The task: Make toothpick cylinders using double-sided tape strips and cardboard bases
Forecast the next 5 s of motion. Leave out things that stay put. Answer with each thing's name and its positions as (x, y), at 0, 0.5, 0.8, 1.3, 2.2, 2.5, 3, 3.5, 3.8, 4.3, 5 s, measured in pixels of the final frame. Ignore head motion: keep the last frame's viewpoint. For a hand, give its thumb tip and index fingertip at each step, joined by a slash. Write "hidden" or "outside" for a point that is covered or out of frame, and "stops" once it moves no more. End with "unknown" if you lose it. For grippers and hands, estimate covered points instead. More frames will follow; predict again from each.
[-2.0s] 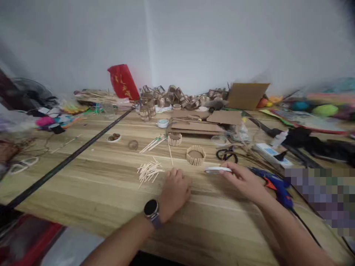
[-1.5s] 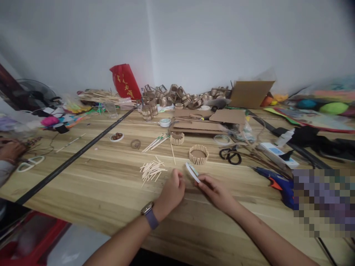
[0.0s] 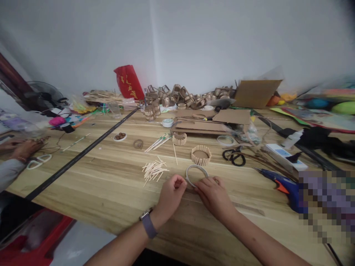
white double-sided tape roll: (197, 177) (197, 177) (197, 177) (199, 176) (204, 179) (216, 173) (217, 220) (206, 216) stops
narrow cardboard strip: (237, 206) (237, 206) (237, 206) (237, 206) (237, 206) (220, 205) (196, 203) (189, 203) (189, 205) stops
left hand: (184, 182)/(184, 185) (184, 183)/(187, 183) (183, 192)/(186, 195) (178, 190)/(172, 202) (181, 193)/(183, 196) (187, 208)/(188, 197) (213, 246)/(194, 207) (199, 246)/(188, 212) (198, 246)/(188, 211) (199, 241)/(188, 211) (198, 249)/(189, 217)
right hand: (197, 187)/(193, 188) (197, 188)/(193, 189) (198, 187)/(193, 188) (199, 186)/(194, 187) (201, 186)/(197, 190) (218, 173)/(212, 171) (196, 203)/(198, 204) (188, 201)/(190, 206) (188, 201)/(189, 207) stops

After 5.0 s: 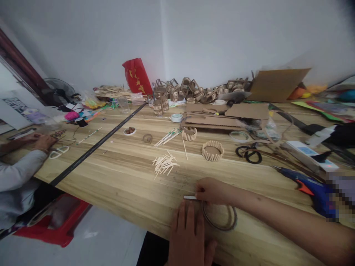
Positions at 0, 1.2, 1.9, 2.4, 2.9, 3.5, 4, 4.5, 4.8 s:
white double-sided tape roll: (220, 214) (219, 213) (219, 213) (232, 217) (249, 222) stops
narrow cardboard strip: (200, 201) (199, 201) (201, 201) (211, 201) (220, 203) stops
left hand: (210, 242)/(200, 211) (207, 240)/(193, 211) (201, 217)/(193, 200) (200, 216)/(192, 199) (199, 215)/(192, 198) (199, 215)/(193, 198) (200, 214)/(194, 197) (203, 218)/(198, 198) (204, 220)/(199, 198)
right hand: (200, 196)/(201, 204) (201, 196)/(203, 206) (199, 197)/(201, 203) (211, 198)/(215, 205) (222, 203)/(229, 207) (222, 203)/(230, 207) (223, 203)/(229, 208) (224, 203)/(232, 210) (225, 203)/(233, 208)

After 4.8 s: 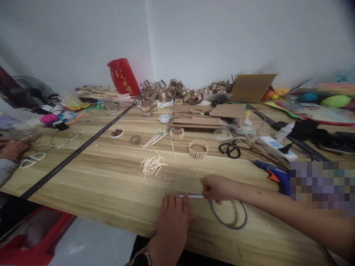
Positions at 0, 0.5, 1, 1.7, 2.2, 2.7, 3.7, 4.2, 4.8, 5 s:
white double-sided tape roll: (229, 211) (228, 212) (233, 209) (248, 211) (246, 210) (234, 213) (252, 212) (256, 215) (259, 220) (266, 217)
narrow cardboard strip: (204, 197) (206, 197) (206, 197) (211, 197) (211, 197) (197, 200) (198, 200) (198, 200) (198, 200) (201, 196)
left hand: (191, 215)/(186, 195) (208, 214)/(203, 201) (204, 214)/(201, 203) (203, 212)/(206, 197) (208, 209)/(210, 198) (209, 213)/(210, 206) (211, 216)/(209, 209) (212, 215)/(212, 204) (204, 205)/(209, 201) (189, 196)/(190, 195)
right hand: (209, 197)/(215, 201) (209, 197)/(214, 203) (216, 196)/(219, 197) (224, 199)/(230, 201) (222, 199)/(226, 201) (215, 198)/(217, 204) (224, 200)/(232, 206) (229, 200)/(233, 205) (233, 199)/(232, 203) (242, 199)/(238, 201)

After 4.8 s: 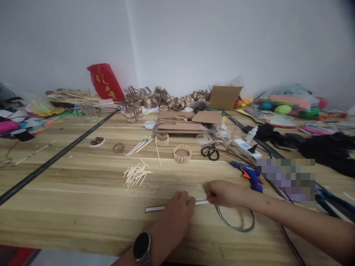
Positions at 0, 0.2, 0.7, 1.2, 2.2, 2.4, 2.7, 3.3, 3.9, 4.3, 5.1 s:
white double-sided tape roll: (236, 216) (241, 211) (236, 167) hidden hidden (222, 156) (231, 188) (223, 208) (224, 213) (224, 212) (218, 200)
narrow cardboard strip: (183, 205) (186, 200) (183, 154) (173, 154) (186, 143) (185, 143) (163, 190) (169, 209) (168, 210) (165, 211) (167, 202)
left hand: (188, 209)/(194, 204) (174, 202)/(176, 200) (160, 152)/(160, 157) (168, 155)/(171, 146) (175, 157)/(177, 148) (179, 148)/(180, 142) (196, 183)/(197, 192) (184, 202)/(184, 209) (184, 201)/(181, 209) (183, 203)/(180, 210) (183, 197)/(187, 190)
right hand: (214, 199)/(213, 203) (222, 198)/(219, 200) (221, 156)/(222, 160) (197, 163)/(198, 158) (204, 151)/(202, 151) (211, 151)/(204, 151) (214, 188)/(208, 190) (204, 200)/(201, 196) (203, 204)/(202, 202) (202, 204)/(204, 203) (202, 191)/(200, 195)

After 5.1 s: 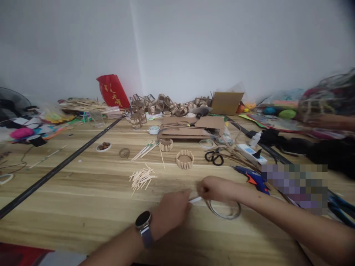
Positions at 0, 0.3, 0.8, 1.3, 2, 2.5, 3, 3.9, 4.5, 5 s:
white double-sided tape roll: (224, 206) (210, 197) (191, 185) (197, 194) (197, 194) (197, 194) (197, 194) (195, 192) (194, 192) hidden
narrow cardboard strip: (172, 207) (142, 215) (143, 213) (143, 211) (139, 212) (131, 217) (129, 218) (125, 221) (125, 227) (183, 173)
black scissors: (214, 157) (214, 157) (214, 157) (214, 157) (214, 156) (218, 163) (225, 177) (230, 184) stops
left hand: (188, 203)/(192, 195) (191, 181)/(192, 185) (181, 181)/(183, 185) (180, 180)/(182, 185) (181, 179)/(183, 185) (179, 184)/(180, 191) (184, 181)/(184, 190) (183, 188)/(181, 194) (181, 188)/(183, 192) (168, 176)/(171, 180)
right hand: (207, 196)/(205, 200) (199, 182)/(196, 185) (194, 191)/(188, 175) (214, 165)/(210, 164) (214, 157)/(217, 156) (217, 163)/(216, 163) (230, 184)/(224, 170) (188, 186)/(185, 188) (194, 197)/(193, 184) (213, 172)/(209, 173)

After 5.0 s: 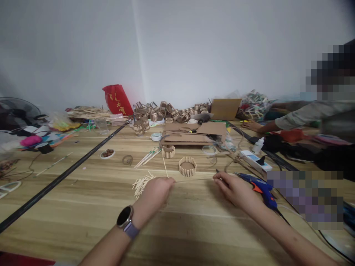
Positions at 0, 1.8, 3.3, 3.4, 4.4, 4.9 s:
white double-sided tape roll: hidden hidden hidden hidden (203, 178) (206, 186)
narrow cardboard strip: (186, 181) (188, 161) (179, 156) (178, 156) (184, 222) (182, 222)
wide toothpick cylinder: (187, 166) (188, 168) (180, 165) stops
left hand: (171, 184)/(173, 188) (188, 182)/(190, 176) (185, 170)/(184, 171) (183, 169)/(182, 169) (198, 184)/(202, 186) (198, 194)/(201, 197)
right hand: (216, 180)/(212, 181) (195, 172)/(197, 169) unknown

